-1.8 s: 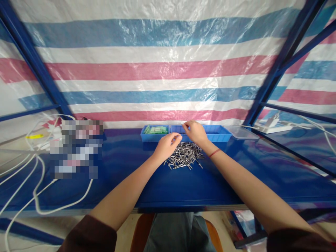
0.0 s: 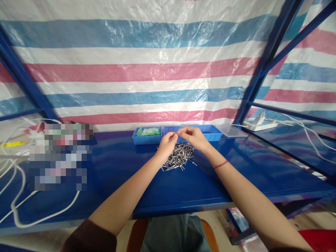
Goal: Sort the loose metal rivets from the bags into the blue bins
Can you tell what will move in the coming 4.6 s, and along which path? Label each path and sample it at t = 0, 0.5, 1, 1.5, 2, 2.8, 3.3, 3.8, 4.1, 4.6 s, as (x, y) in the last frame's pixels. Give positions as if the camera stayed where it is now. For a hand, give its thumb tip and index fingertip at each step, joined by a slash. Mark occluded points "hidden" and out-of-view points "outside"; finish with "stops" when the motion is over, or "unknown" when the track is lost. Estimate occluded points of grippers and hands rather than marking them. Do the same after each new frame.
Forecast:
silver metal rivet: hidden hidden hidden hidden (176, 134) (178, 132) (182, 128) hidden hidden hidden
left hand: (177, 134)/(179, 135) (179, 135)/(179, 136) (177, 136)/(177, 134) (192, 156)/(191, 157) (174, 134)/(177, 136) (176, 134)/(176, 134) (182, 144)/(184, 145) (192, 155)/(192, 156) (190, 155)/(194, 153) (195, 158)/(193, 157)
right hand: (178, 133)/(178, 134) (179, 133)/(178, 134) (181, 129)/(181, 131) (186, 129)/(184, 130) (181, 133)/(178, 133) (179, 132)/(178, 134) (182, 127)/(182, 129) (187, 127)/(184, 130) (187, 128)/(185, 131) (185, 131)/(182, 132)

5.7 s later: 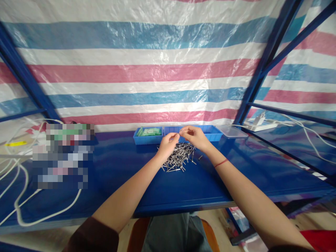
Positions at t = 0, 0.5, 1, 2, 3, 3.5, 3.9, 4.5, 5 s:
silver metal rivet: hidden hidden hidden (186, 141) (180, 133) hidden hidden hidden hidden
left hand: (179, 134)/(180, 135) (178, 135)/(176, 136) (187, 145)/(188, 143) (186, 142)/(188, 141) (178, 134)/(178, 133) (181, 149)/(183, 151) (184, 152)/(184, 152) (183, 152)/(184, 152) (183, 150)/(184, 149)
right hand: (179, 133)/(180, 133) (181, 133)/(179, 133) (185, 129)/(185, 130) (190, 133)/(185, 134) (183, 133)/(180, 135) (191, 139)/(187, 140) (194, 152)/(189, 152) (192, 153)/(189, 153) (191, 145)/(187, 145)

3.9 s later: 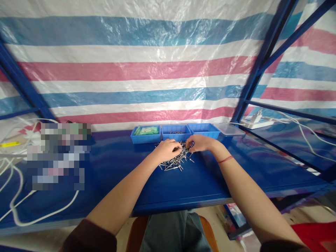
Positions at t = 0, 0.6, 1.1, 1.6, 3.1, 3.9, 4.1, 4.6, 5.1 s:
silver metal rivet: hidden hidden (183, 140) (178, 135) hidden hidden hidden hidden hidden
left hand: (181, 150)/(182, 151) (181, 150)/(182, 150) (181, 149)/(181, 147) (179, 139)/(179, 137) (177, 139)/(178, 135) (179, 137)/(181, 137) (179, 136)/(180, 138) (176, 134)/(177, 134) (177, 135)/(177, 135)
right hand: (192, 151)/(187, 150) (189, 151)/(187, 152) (189, 143)/(184, 144) (178, 136)/(178, 137) (190, 152)/(188, 154) (178, 133)/(179, 133) (177, 133)/(178, 132) (179, 132)/(178, 135) (185, 131)/(186, 134)

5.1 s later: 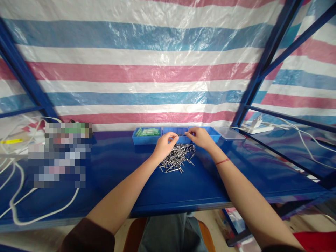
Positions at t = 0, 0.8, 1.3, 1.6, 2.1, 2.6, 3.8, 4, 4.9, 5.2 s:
silver metal rivet: hidden hidden (180, 148) (179, 139) (179, 138) (183, 129) hidden hidden hidden hidden
left hand: (178, 138)/(178, 137) (176, 142)/(179, 141) (175, 145)/(180, 142) (180, 143)/(181, 143) (180, 142)/(179, 142) (177, 142)/(177, 138) (176, 146)/(178, 147) (176, 146)/(178, 147) (181, 143)/(182, 145) (179, 141)/(180, 141)
right hand: (186, 133)/(187, 137) (187, 156)/(182, 158) (183, 151)/(180, 153) (179, 139)/(179, 138) (181, 138)/(180, 139) (184, 130)/(184, 132) (182, 152)/(180, 156) (183, 151)/(180, 155) (179, 138)/(178, 138) (177, 135)/(177, 138)

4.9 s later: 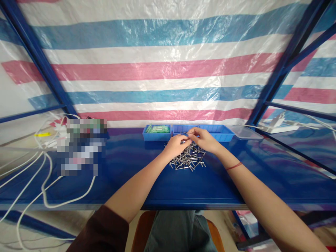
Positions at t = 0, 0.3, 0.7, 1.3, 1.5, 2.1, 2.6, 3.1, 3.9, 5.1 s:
silver metal rivet: (188, 137) (188, 134) (186, 133) (195, 127) hidden hidden hidden hidden hidden hidden
left hand: (191, 141)/(192, 142) (189, 138)/(190, 139) (189, 136)/(188, 138) (186, 136)/(186, 136) (185, 138)/(186, 140) (185, 140)/(187, 143) (186, 141)/(187, 144) (191, 142)/(193, 144) (189, 137)/(188, 137) (189, 150)/(189, 148)
right hand: (189, 135)/(188, 136) (187, 133)/(187, 135) (188, 132)/(186, 134) (195, 129)/(194, 130) (201, 141)/(197, 143) (197, 149)/(198, 151) (197, 149)/(199, 153) (193, 137)/(190, 137) (192, 134)/(191, 135) (199, 159)/(193, 160)

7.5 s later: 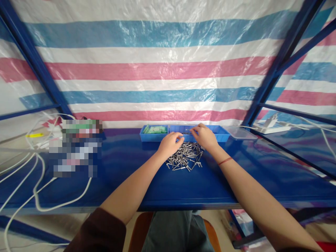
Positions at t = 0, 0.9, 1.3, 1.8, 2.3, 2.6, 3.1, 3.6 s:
silver metal rivet: hidden (190, 145) (187, 139) (185, 138) (185, 134) (190, 129) hidden hidden
left hand: (184, 138)/(183, 136) (184, 145)/(188, 143) (189, 144)/(188, 145) (188, 142)/(187, 144) (185, 137)/(184, 137) (182, 140)/(183, 137) (181, 140)/(183, 139) (182, 142)/(185, 140)
right hand: (192, 130)/(191, 131) (195, 151)/(193, 152) (189, 141)/(188, 141) (186, 137)/(186, 139) (189, 134)/(188, 137) (193, 128)/(193, 129) (192, 156)/(195, 156) (198, 152)/(195, 153)

